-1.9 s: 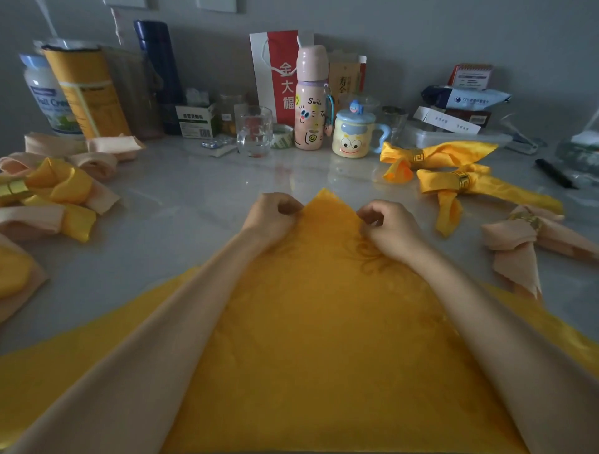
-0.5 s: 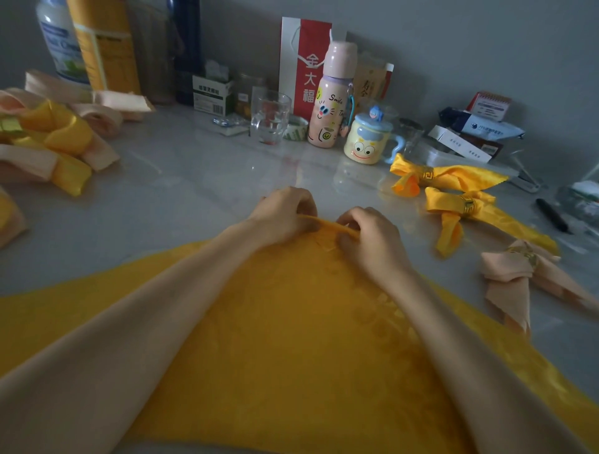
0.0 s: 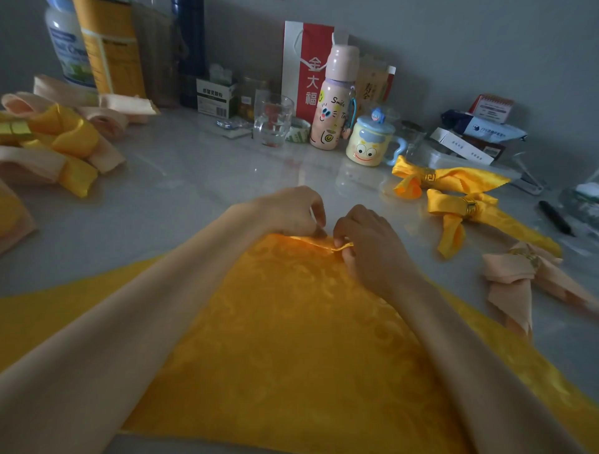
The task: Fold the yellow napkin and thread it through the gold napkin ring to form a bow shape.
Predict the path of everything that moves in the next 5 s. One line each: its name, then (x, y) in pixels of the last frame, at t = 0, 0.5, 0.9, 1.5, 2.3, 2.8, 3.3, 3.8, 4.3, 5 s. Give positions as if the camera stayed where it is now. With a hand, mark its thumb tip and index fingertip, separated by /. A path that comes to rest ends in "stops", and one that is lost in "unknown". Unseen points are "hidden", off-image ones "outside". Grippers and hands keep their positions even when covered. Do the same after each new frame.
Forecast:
left hand: (327, 232)/(325, 224) (324, 245)/(319, 233) (323, 244)/(316, 232) (308, 241)/(315, 231) (302, 250)/(293, 258) (313, 253)/(308, 238) (308, 244)/(314, 234) (318, 273)/(308, 263) (315, 274)/(306, 262) (297, 274)/(298, 250)
right hand: (345, 243)/(334, 243) (323, 243)/(326, 222) (337, 247)/(332, 235) (344, 253)/(341, 244) (289, 271)/(307, 233) (358, 260)/(354, 251) (371, 272)/(364, 263) (372, 263)/(354, 251) (333, 294)/(355, 249) (355, 280)/(355, 267)

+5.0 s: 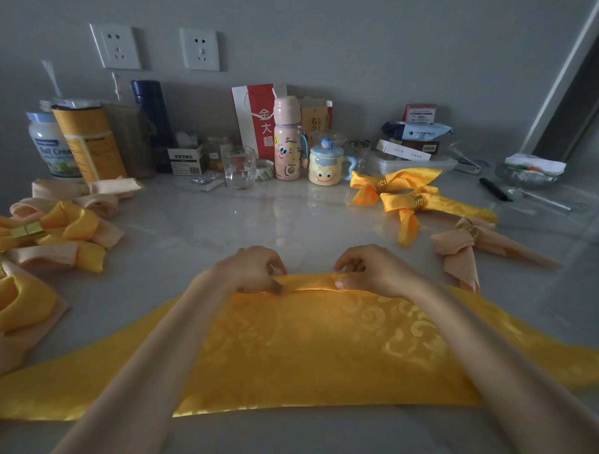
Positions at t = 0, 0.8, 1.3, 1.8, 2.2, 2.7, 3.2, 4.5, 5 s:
yellow satin napkin: (309, 342) (305, 328) (308, 334) (299, 331) (314, 327) (308, 335) (299, 338) (322, 340) (324, 343)
left hand: (287, 289)/(284, 270) (296, 257)/(292, 259) (305, 281)/(291, 278) (301, 283)/(288, 280) (298, 278)/(289, 265) (303, 286)/(284, 290) (298, 295)/(284, 299) (300, 302)/(292, 289) (305, 315)/(289, 314)
right hand: (333, 281)/(332, 272) (337, 271)/(334, 267) (347, 283)/(329, 277) (307, 304)/(315, 262) (354, 284)/(344, 274) (371, 301)/(351, 295) (304, 291)/(304, 271) (372, 314)/(371, 308) (378, 307)/(394, 325)

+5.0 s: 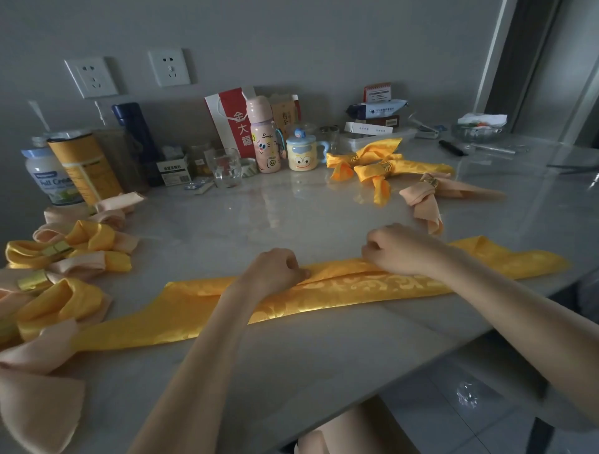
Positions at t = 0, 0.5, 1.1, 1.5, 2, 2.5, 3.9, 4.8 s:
yellow satin napkin: (328, 286) (318, 291) (325, 284) (329, 286) (330, 291) (332, 281) (342, 287) (390, 287)
left hand: (308, 268)/(296, 271) (310, 272)/(294, 274) (296, 269)/(297, 260) (307, 275)/(302, 267) (315, 284)/(308, 273) (310, 271)/(311, 265) (331, 274)/(324, 273) (379, 258)/(381, 290)
right hand: (364, 248)/(379, 259) (320, 260)/(332, 236) (349, 263)/(346, 257) (357, 269)/(355, 263) (360, 284)/(354, 282) (358, 272)/(350, 265) (442, 271)/(453, 240) (405, 289)/(404, 288)

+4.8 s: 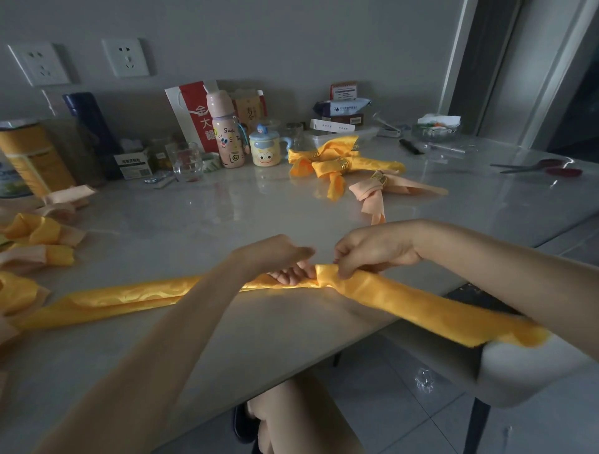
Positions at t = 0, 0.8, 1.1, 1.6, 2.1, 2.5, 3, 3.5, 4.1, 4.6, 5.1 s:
yellow satin napkin: (320, 277) (281, 286) (264, 282) (246, 282) (219, 296) (238, 293) (246, 298) (252, 279) (253, 266) (282, 188) (285, 163)
left hand: (314, 250)/(314, 280) (297, 280)/(297, 273) (241, 279)/(242, 273) (234, 286)/(210, 289) (198, 267)/(198, 274) (214, 270)/(218, 277) (242, 307)/(234, 313) (244, 294)/(249, 300) (257, 274)/(269, 268) (286, 178)/(295, 184) (281, 157)/(285, 157)
right hand: (331, 278)/(330, 277) (292, 279)/(287, 266) (285, 288)/(281, 275) (258, 267)/(249, 276) (247, 280)/(238, 283) (233, 258)/(236, 284) (241, 283)/(248, 286) (246, 264)/(250, 273) (242, 253)/(257, 261) (280, 174)/(286, 182) (340, 145)/(341, 143)

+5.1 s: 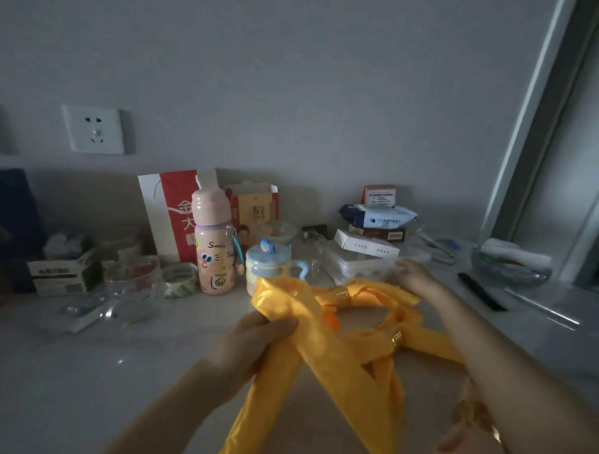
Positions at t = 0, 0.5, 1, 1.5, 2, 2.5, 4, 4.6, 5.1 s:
yellow satin napkin: (301, 332) (239, 354) outside outside outside outside outside outside outside
gold napkin ring: hidden (384, 254) outside outside outside outside outside outside outside
left hand: (296, 321)/(303, 318) (239, 339)/(249, 331) outside outside outside outside outside outside outside
right hand: (386, 274)/(386, 269) (370, 267)/(388, 258) outside outside outside outside outside outside outside

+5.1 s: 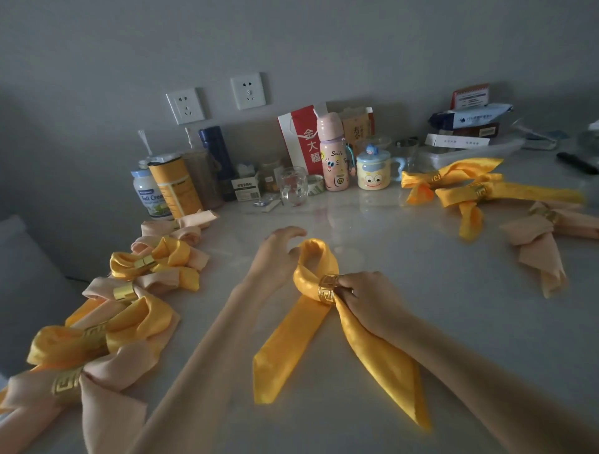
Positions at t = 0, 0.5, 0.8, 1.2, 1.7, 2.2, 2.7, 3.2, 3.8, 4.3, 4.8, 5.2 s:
yellow satin napkin: (323, 301) (332, 293) (337, 295) (342, 295) (344, 296) (334, 310) (341, 312) (343, 308) (335, 272) (346, 264) (341, 271) (334, 263)
gold napkin ring: (328, 288) (336, 278) (344, 268) (347, 264) (347, 265) (336, 288) (343, 290) (340, 286) (316, 266) (338, 258) (332, 264) (326, 252)
left hand: (295, 246)/(306, 229) (312, 251)/(324, 249) (318, 264)/(339, 257) (326, 260)/(332, 253) (325, 274)/(334, 269) (324, 291)/(319, 264) (333, 297)/(330, 291) (352, 302)/(353, 275) (323, 277)/(321, 250) (315, 261)/(312, 266) (298, 258)/(305, 261) (306, 246)/(321, 250)
right hand: (336, 281)/(338, 295) (344, 269)/(337, 284) (349, 265)/(338, 268) (351, 266)/(339, 259) (350, 263)/(335, 259) (340, 290)/(334, 298) (346, 293)/(343, 303) (350, 286)/(346, 300) (359, 244)/(349, 247) (367, 248)/(357, 247) (376, 253)/(363, 245) (359, 258)/(356, 264)

